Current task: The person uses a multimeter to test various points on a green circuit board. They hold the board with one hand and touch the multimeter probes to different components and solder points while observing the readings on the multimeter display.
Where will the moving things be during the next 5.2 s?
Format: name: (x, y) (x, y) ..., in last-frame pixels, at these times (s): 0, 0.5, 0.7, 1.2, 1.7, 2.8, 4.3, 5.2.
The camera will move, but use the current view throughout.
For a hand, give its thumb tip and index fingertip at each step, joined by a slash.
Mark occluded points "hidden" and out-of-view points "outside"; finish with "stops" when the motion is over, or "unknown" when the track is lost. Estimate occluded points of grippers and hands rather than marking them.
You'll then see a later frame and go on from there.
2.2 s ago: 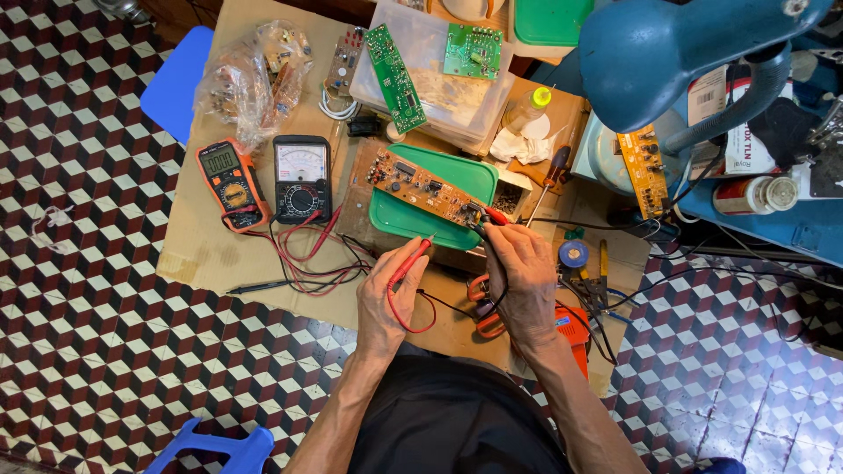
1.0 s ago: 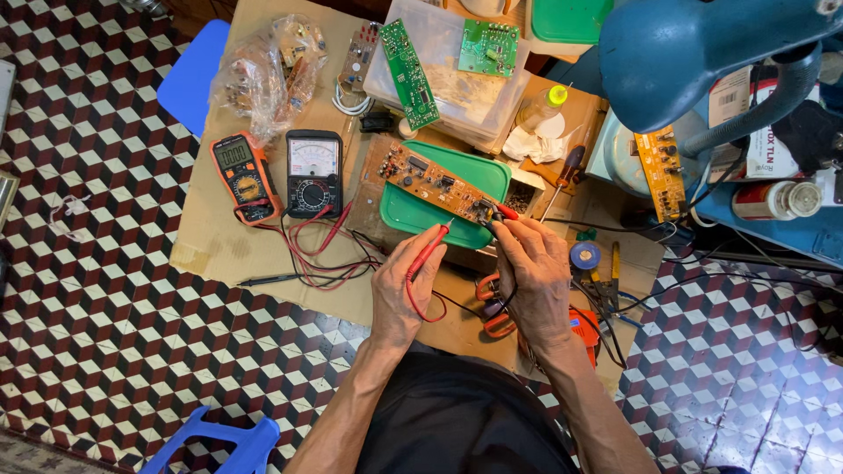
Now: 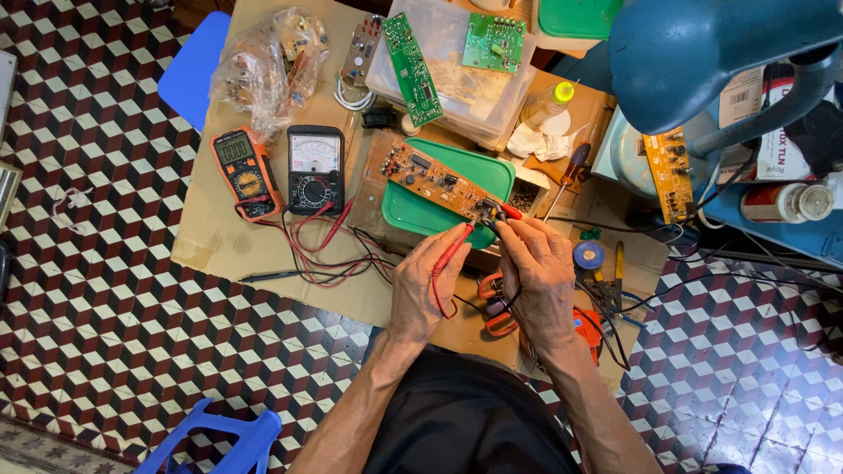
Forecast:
red multimeter probe: (453, 246) (457, 246) (477, 238) (478, 234) (461, 243) (465, 214) (426, 213) (455, 210)
left hand: (465, 250)/(463, 225) (474, 243)/(471, 224) (485, 237)/(479, 223) (485, 232)/(478, 223) (472, 242)/(468, 219) (475, 220)/(471, 203) (442, 214)/(433, 200) (465, 212)/(458, 200)

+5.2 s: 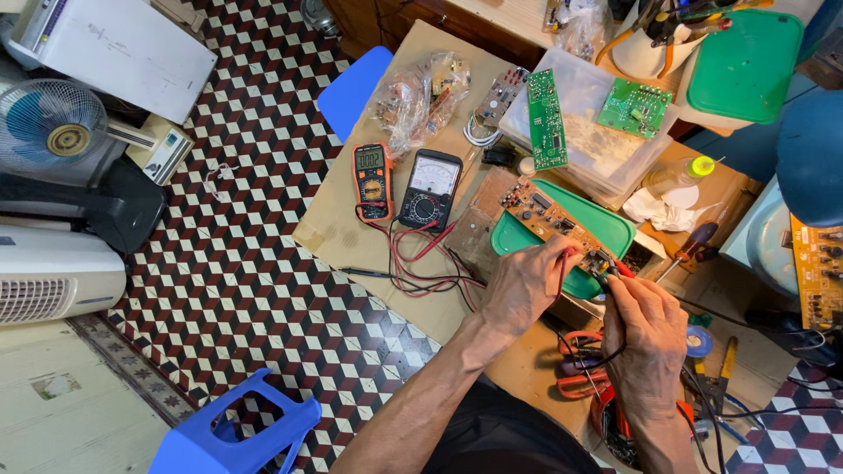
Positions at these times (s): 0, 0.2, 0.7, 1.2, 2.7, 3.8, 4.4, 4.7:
red multimeter probe: (568, 254) (574, 254) (572, 254) (559, 250) (535, 249) (533, 249) (533, 251) (539, 253)
left hand: (577, 258)/(574, 245) (578, 258)/(573, 246) (580, 259)/(577, 247) (573, 257)/(566, 244) (546, 252)/(542, 244) (546, 253)/(543, 245) (546, 254)/(541, 244) (553, 256)/(544, 244)

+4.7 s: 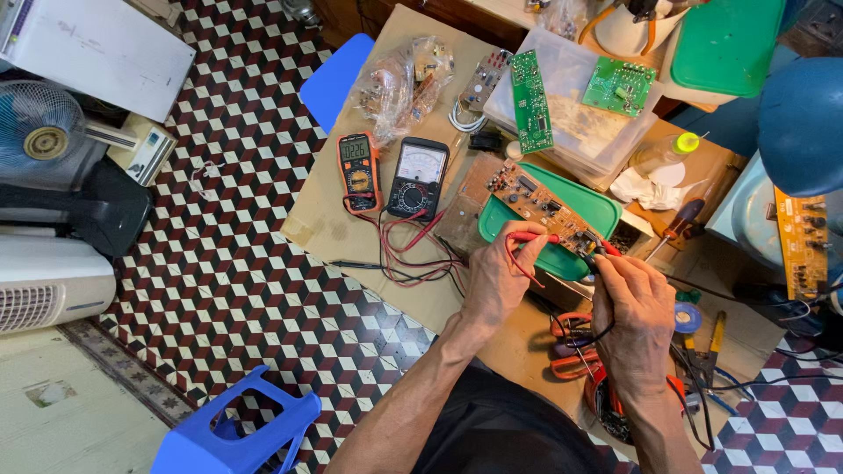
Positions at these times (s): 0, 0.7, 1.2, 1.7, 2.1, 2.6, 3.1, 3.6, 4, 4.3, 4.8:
red multimeter probe: (531, 237) (530, 236) (518, 232) (510, 231) (513, 230) (519, 233) (521, 233) (522, 234) (523, 233) (521, 232) (530, 234)
left hand: (545, 239)/(536, 227) (538, 236)/(534, 227) (527, 236)/(523, 227) (521, 232)/(518, 225) (524, 232)/(520, 224) (531, 236)/(526, 228) (532, 236)/(528, 228) (532, 235)/(528, 228) (535, 236)/(531, 229) (532, 235)/(526, 228) (540, 237)/(531, 226)

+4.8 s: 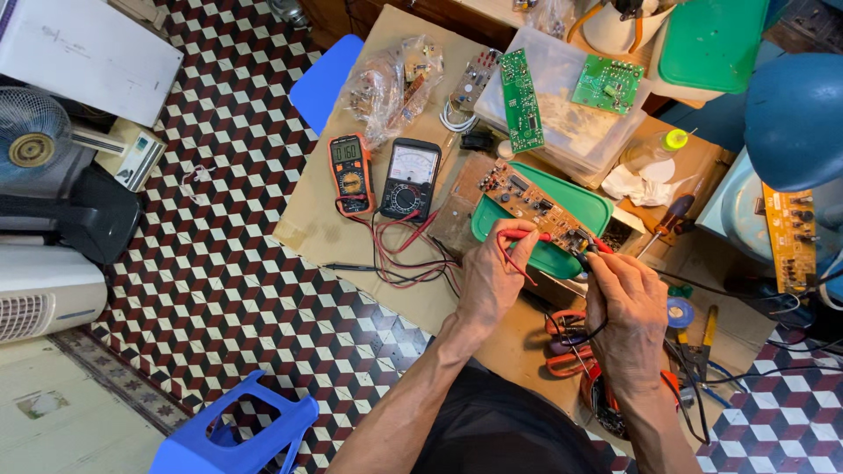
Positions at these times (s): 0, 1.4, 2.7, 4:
red multimeter probe: (524, 234) (518, 234) (512, 246) (510, 247)
left hand: (534, 237)/(526, 225) (529, 234)/(521, 227) (518, 247)/(514, 243) (516, 248)/(514, 244)

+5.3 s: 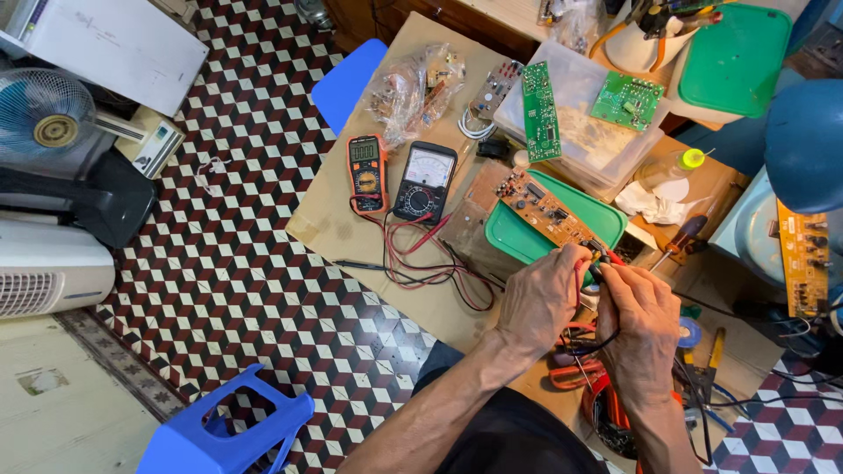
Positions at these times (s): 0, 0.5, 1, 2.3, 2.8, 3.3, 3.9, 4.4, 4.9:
red multimeter probe: (581, 267) (566, 267) (561, 262) (489, 247) (501, 242) (507, 242) (507, 240) (510, 240) (514, 240)
left hand: (587, 266)/(580, 258) (574, 267)/(572, 254) (570, 270)/(571, 245) (512, 237)/(500, 235) (519, 247)/(517, 214) (525, 250)/(510, 233) (526, 247)/(514, 228) stops

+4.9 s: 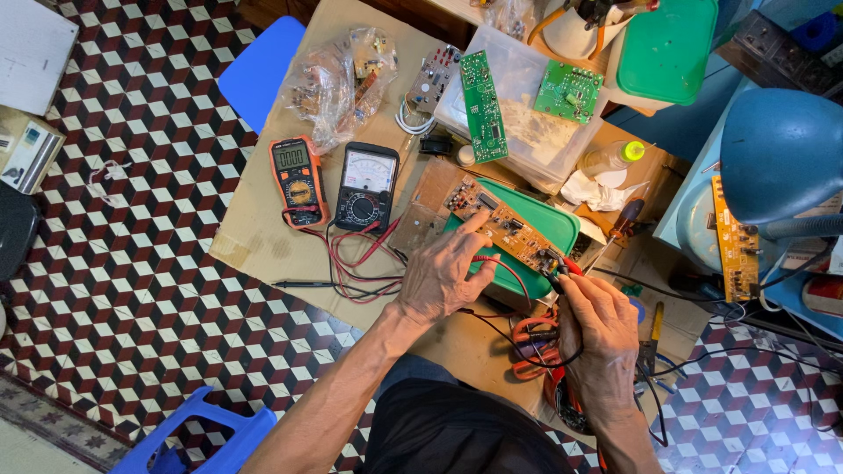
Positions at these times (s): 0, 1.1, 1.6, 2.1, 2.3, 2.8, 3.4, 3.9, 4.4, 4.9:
red multimeter probe: (474, 259) (461, 286) (463, 287) (476, 279) (473, 276) (483, 273) (483, 271) (493, 271) (496, 264) (501, 257)
left hand: (492, 261)/(479, 246) (482, 286)/(479, 265) (480, 295)/(475, 279) (485, 283)/(485, 274) (484, 279)/(483, 266) (499, 276)/(495, 265) (499, 272)/(495, 263) (508, 269)/(501, 262) (511, 263)/(503, 256) (518, 258)/(509, 252)

